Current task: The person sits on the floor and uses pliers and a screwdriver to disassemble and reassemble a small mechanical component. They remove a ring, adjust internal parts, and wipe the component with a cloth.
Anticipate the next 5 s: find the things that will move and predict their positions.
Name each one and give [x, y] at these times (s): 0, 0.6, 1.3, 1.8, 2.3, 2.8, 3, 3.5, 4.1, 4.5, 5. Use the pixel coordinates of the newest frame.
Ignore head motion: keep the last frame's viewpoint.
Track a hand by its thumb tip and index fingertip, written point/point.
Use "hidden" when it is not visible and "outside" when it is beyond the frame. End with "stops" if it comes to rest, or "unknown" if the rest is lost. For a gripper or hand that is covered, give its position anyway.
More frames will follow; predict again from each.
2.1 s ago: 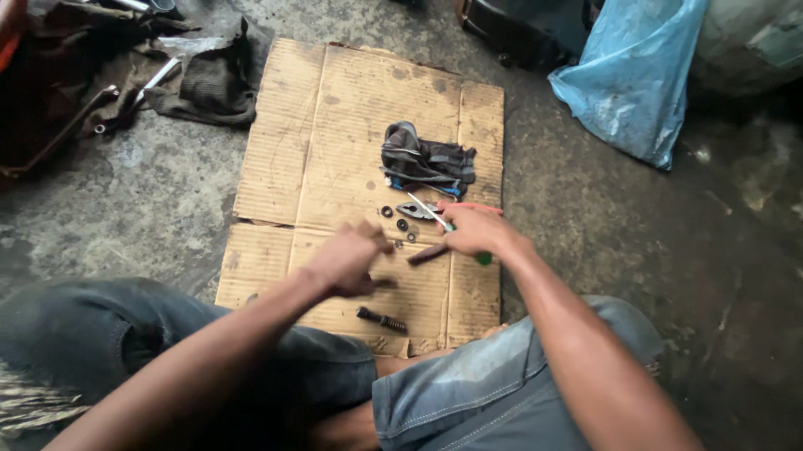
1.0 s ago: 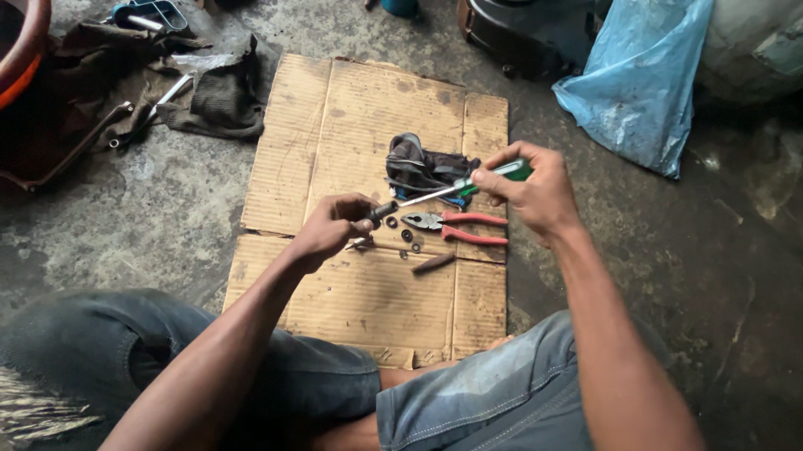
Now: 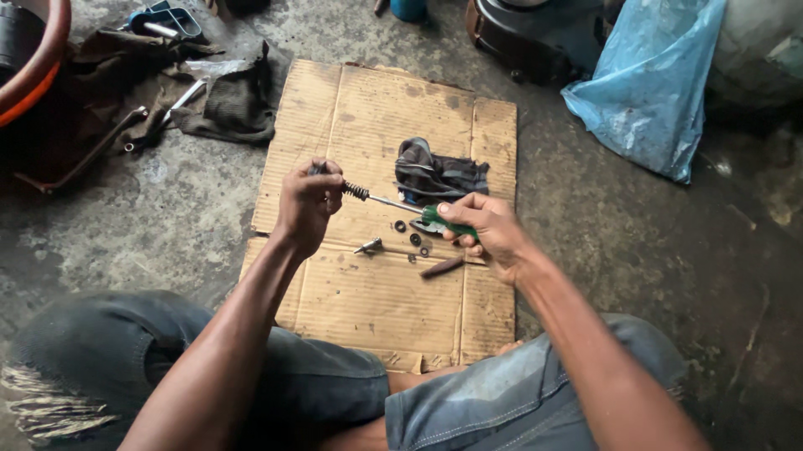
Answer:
green-handled screwdriver: [423, 213] [384, 237] [384, 245] [394, 248] [398, 254] [399, 254] [397, 250] stops
black cylindrical mechanical component: [329, 178] [309, 185] [319, 195] [322, 201] [327, 203] [325, 205] [323, 210] [321, 196] [321, 197] stops
left hand: [338, 178]/[333, 176] [293, 157]/[296, 175] [308, 162]/[303, 186] [311, 164]/[307, 191] [316, 168]/[311, 194] [310, 172]/[307, 200] [307, 181]/[307, 203] [307, 162]/[306, 189] [308, 166]/[305, 191] [311, 165]/[308, 192] [310, 171]/[309, 196]
right hand: [444, 209]/[451, 213] [393, 244]/[380, 232] [385, 245]/[375, 250] [397, 243]/[382, 260] [394, 252]/[385, 256] [399, 264]/[403, 248] [396, 261]/[398, 243] [402, 238]/[385, 264] [406, 238]/[388, 240] [399, 256]/[399, 241] [389, 244]/[395, 235]

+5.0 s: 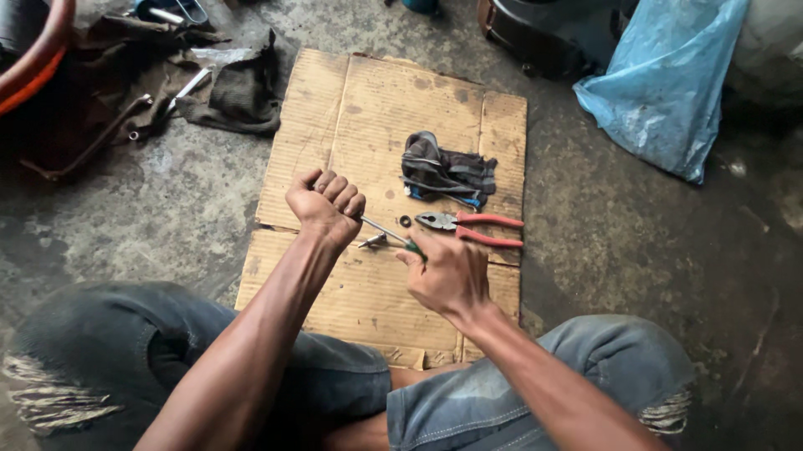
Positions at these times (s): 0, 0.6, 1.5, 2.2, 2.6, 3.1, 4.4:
left hand: [317, 167]/[316, 192] [315, 164]/[315, 189] [309, 150]/[309, 178] [309, 154]/[309, 181] [306, 161]/[307, 184] [307, 161]/[309, 185] [309, 155]/[310, 181]
right hand: [395, 243]/[402, 233] [408, 252]/[412, 231] [406, 232]/[386, 249] [408, 232]/[392, 255] [394, 239]/[393, 229] [398, 246]/[409, 231] [395, 238]/[394, 238]

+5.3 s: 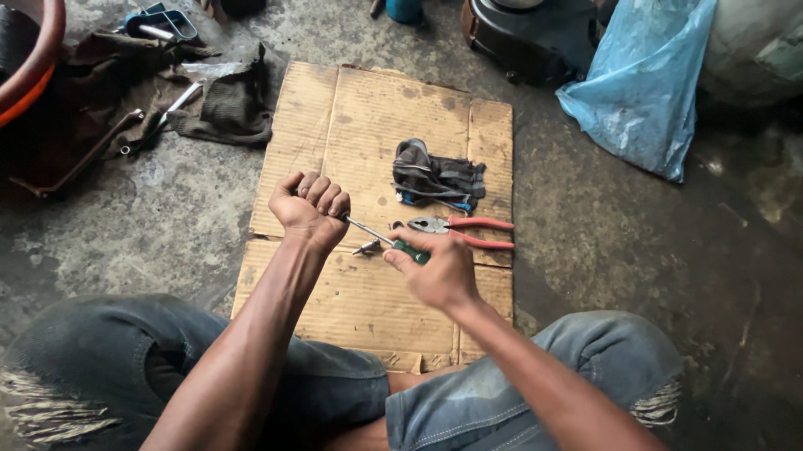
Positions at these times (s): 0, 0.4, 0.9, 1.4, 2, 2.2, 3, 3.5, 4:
right hand: [386, 253]/[393, 234] [391, 248]/[386, 259] [402, 248]/[384, 273] [405, 233]/[390, 231] [389, 258]/[398, 250] [407, 230]/[394, 250] [381, 255]/[397, 257] [393, 242]/[380, 268] [398, 239]/[389, 266]

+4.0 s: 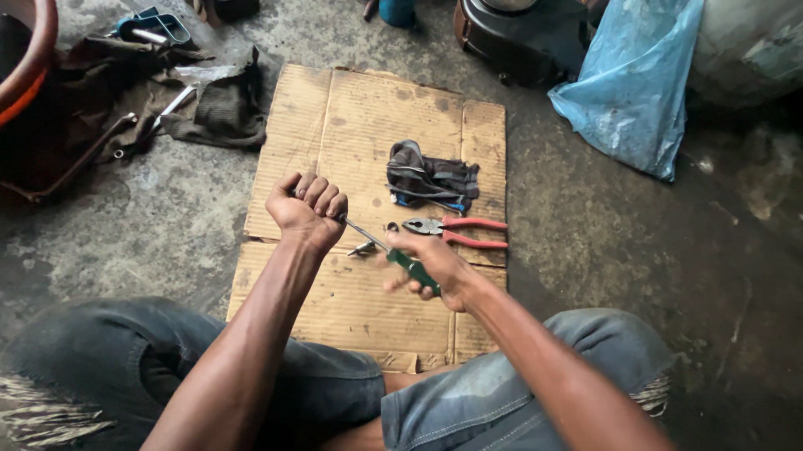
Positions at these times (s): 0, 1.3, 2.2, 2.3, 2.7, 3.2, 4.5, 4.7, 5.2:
green-handled screwdriver: [390, 253] [396, 236] [396, 240] [401, 238] [398, 248] [397, 241] [399, 239] [399, 247] [394, 241]
right hand: [391, 238]/[383, 265] [401, 234]/[391, 235] [393, 244]/[397, 251] [391, 244]/[401, 226] [397, 241]/[393, 264] [397, 236]/[401, 248] [395, 248]/[403, 232] [401, 233]/[399, 261] [387, 246]/[398, 235]

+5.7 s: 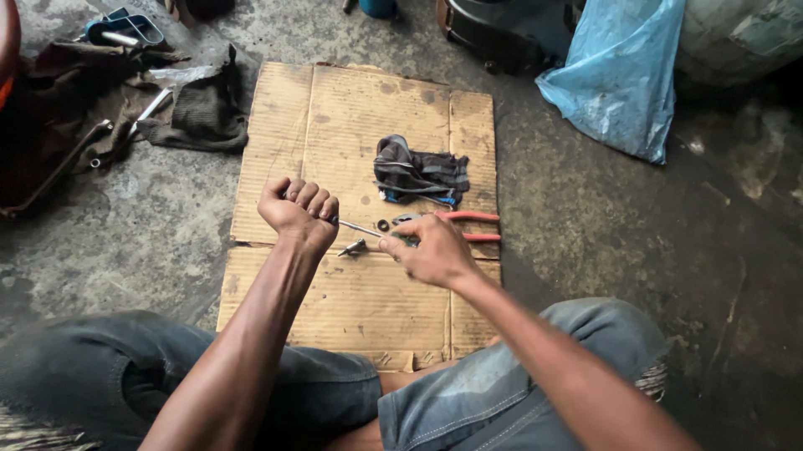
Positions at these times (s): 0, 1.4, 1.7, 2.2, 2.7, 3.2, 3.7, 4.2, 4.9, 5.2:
green-handled screwdriver: [388, 238] [390, 244] [384, 247] [385, 243] [385, 238] [387, 254] [411, 238] [427, 250] [435, 246] [435, 217]
black cylindrical mechanical component: [305, 208] [307, 212] [301, 206] [307, 212] [304, 206] [310, 212] [310, 208] [349, 233] [344, 217] [346, 217]
small coil spring: hidden hidden hidden hidden hidden hidden [341, 224] [362, 233] [388, 243] [388, 243]
left hand: [285, 178]/[288, 200] [288, 185]/[291, 207] [282, 176]/[284, 199] [287, 184]/[290, 206] [282, 181]/[288, 202] [291, 180]/[293, 205] [285, 175]/[295, 199] [349, 216]/[349, 218] [333, 198]/[344, 207] [339, 198]/[347, 204]
right hand: [382, 243]/[391, 250] [385, 252]/[388, 244] [394, 231]/[383, 235] [370, 253]/[374, 227] [377, 247]/[387, 234] [382, 247]/[386, 273] [407, 254]/[415, 241] [420, 265]/[435, 239] [432, 258]/[437, 238] [426, 230]/[435, 217]

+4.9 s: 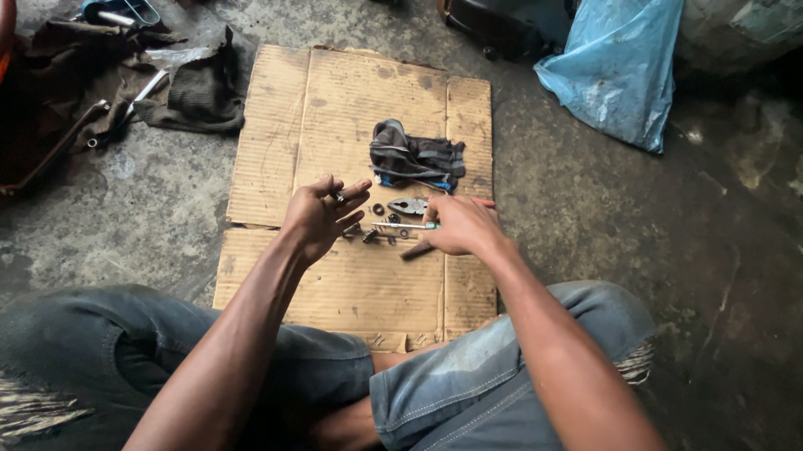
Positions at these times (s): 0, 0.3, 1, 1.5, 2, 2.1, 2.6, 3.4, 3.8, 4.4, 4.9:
green-handled screwdriver: [428, 227] [428, 197] [400, 266] [383, 311] stops
black cylindrical mechanical component: [338, 198] [340, 199] [324, 183] [306, 173] [316, 173] [315, 173] [334, 178] [343, 181] [349, 180] [329, 188] [334, 186]
dark grey cloth with blue trim: [415, 157] [415, 157] [415, 157] [402, 152] [333, 186] [333, 179] [386, 141] [363, 192] [388, 195] [474, 297] [474, 297]
left hand: [327, 179]/[337, 188] [333, 179]/[341, 185] [309, 164]/[324, 175] [288, 154]/[308, 171] [308, 151]/[323, 153] [303, 154]/[324, 159] [323, 154]/[331, 175] [354, 170]/[377, 159] [337, 162]/[391, 163] [315, 170]/[342, 174] [340, 176]/[347, 183]
right hand: [425, 240]/[431, 221] [419, 212]/[429, 199] [417, 249]/[419, 241] [392, 172]/[407, 128] [327, 190]/[345, 179] [325, 176]/[344, 172] [380, 134]/[400, 133] [362, 196]/[366, 174] [383, 168]/[376, 176] [463, 277]/[451, 245] [448, 231]/[430, 202]

